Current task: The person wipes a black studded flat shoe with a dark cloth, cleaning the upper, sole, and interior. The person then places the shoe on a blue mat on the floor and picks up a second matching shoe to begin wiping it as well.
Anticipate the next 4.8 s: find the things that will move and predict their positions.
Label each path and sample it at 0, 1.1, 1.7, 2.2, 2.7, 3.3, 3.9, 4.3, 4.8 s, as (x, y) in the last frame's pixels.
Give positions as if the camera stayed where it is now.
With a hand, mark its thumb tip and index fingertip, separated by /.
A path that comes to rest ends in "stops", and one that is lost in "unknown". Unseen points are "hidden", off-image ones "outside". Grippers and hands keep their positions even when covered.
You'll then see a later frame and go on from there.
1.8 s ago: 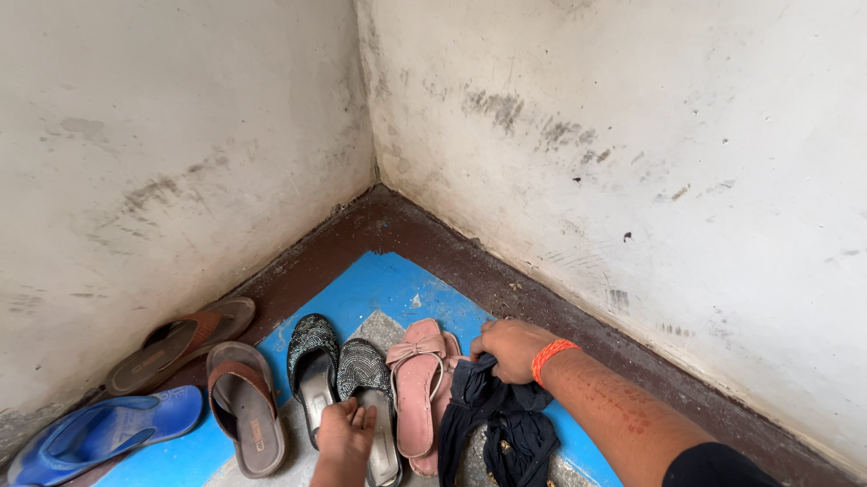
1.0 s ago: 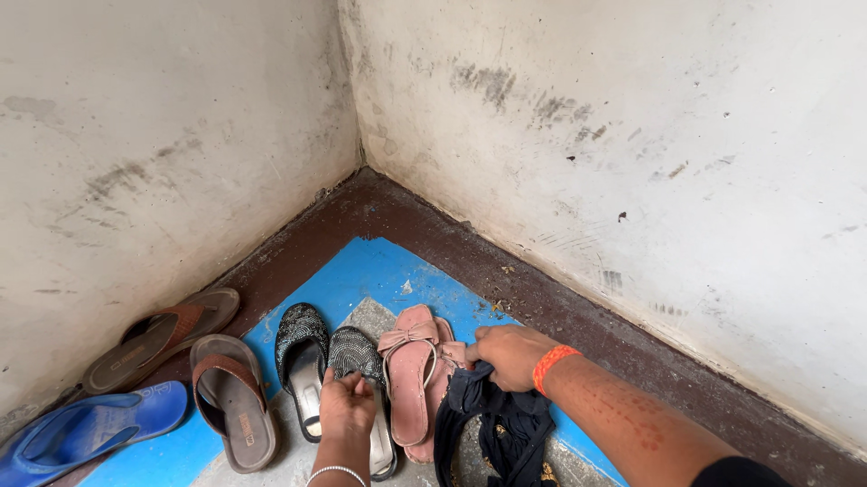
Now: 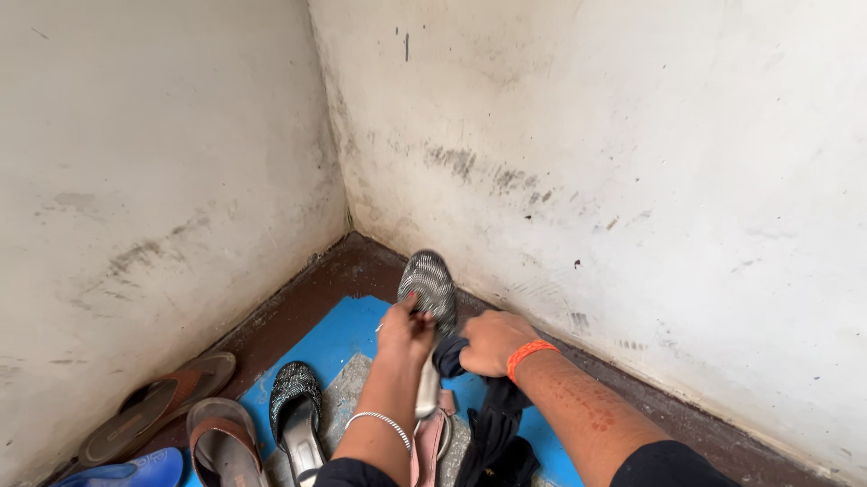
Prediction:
black studded flat shoe: (432, 311) (503, 280) (523, 284) (500, 309) (488, 333) (487, 345) (488, 347) (493, 329) (501, 326)
dark cloth: (494, 413) (570, 396) (607, 390) (611, 388) (620, 385) (620, 385) (604, 386) (591, 372) (586, 367)
left hand: (412, 296)/(411, 301) (471, 238)/(474, 241) (484, 267)/(492, 189) (466, 287)/(463, 228) (448, 300)/(437, 277) (444, 328)/(435, 308) (439, 323)/(443, 322) (453, 304)/(440, 297) (484, 312)/(439, 282)
right hand: (471, 356)/(469, 345) (530, 352)/(516, 337) (565, 347)/(540, 320) (571, 363)/(535, 333) (574, 362)/(534, 334) (578, 352)/(536, 336) (582, 338)/(535, 329) (594, 320)/(542, 296) (592, 314)/(540, 287)

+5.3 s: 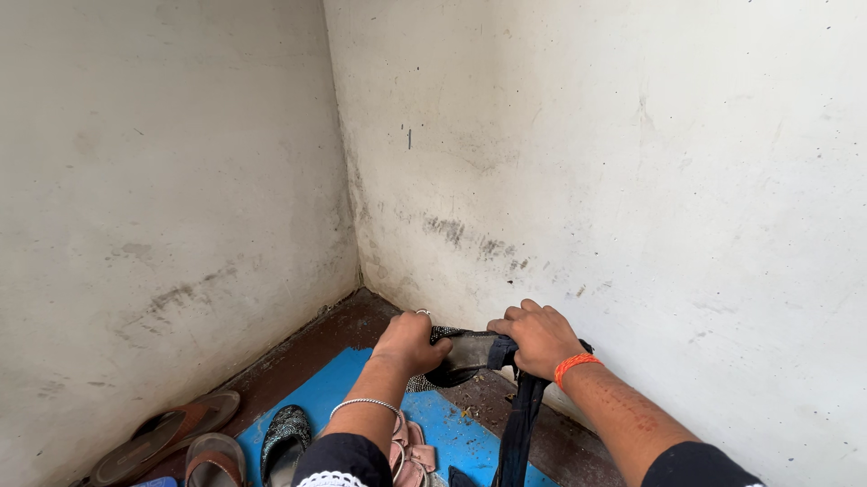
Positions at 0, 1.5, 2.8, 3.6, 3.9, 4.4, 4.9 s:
black studded flat shoe: (462, 353) (461, 309) (438, 307) (438, 307) (432, 288) (392, 230) (328, 257)
dark cloth: (527, 395) (526, 385) (548, 397) (529, 389) (516, 381) (444, 360) (464, 346)
left hand: (448, 344)/(422, 332) (413, 271)/(414, 302) (440, 276)/(382, 275) (402, 266)/(362, 298) (396, 268)/(389, 297) (395, 249)/(426, 271) (338, 250)/(376, 274)
right hand: (526, 351)/(493, 330) (535, 329)/(506, 300) (554, 351)/(522, 323) (518, 345)/(489, 324) (506, 334)/(483, 317) (436, 292)/(423, 288) (449, 279)/(452, 287)

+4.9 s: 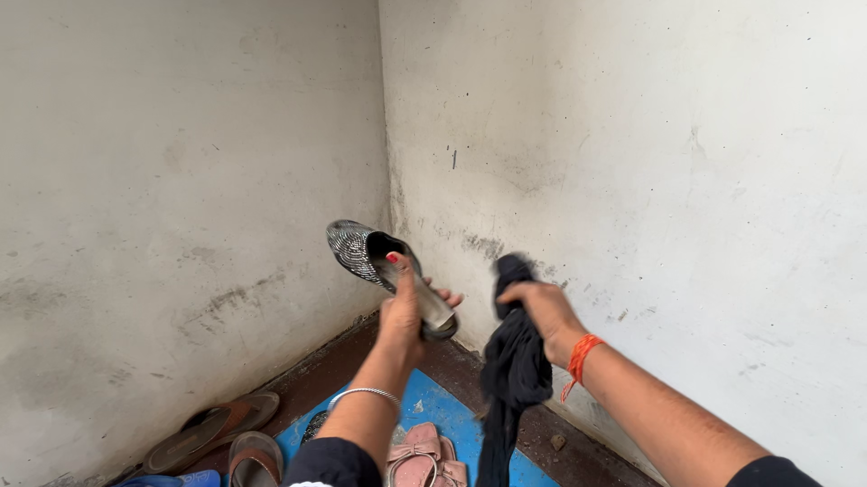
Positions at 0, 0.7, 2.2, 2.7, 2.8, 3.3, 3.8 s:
black studded flat shoe: (387, 268) (459, 263) (507, 209) (493, 180) (493, 178) (480, 172) (456, 208)
dark cloth: (513, 360) (481, 301) (525, 233) (532, 188) (520, 201) (508, 228) (500, 267)
left hand: (400, 261)/(429, 286) (436, 276)/(474, 287) (485, 232)/(522, 254) (482, 201)/(511, 222) (483, 200)/(515, 222) (461, 200)/(503, 217) (433, 209)/(482, 220)
right hand: (500, 294)/(503, 302) (506, 240)/(517, 247) (527, 233)/(528, 205) (593, 166)/(578, 183) (576, 161)/(518, 181) (491, 198)/(490, 181) (481, 258)/(469, 244)

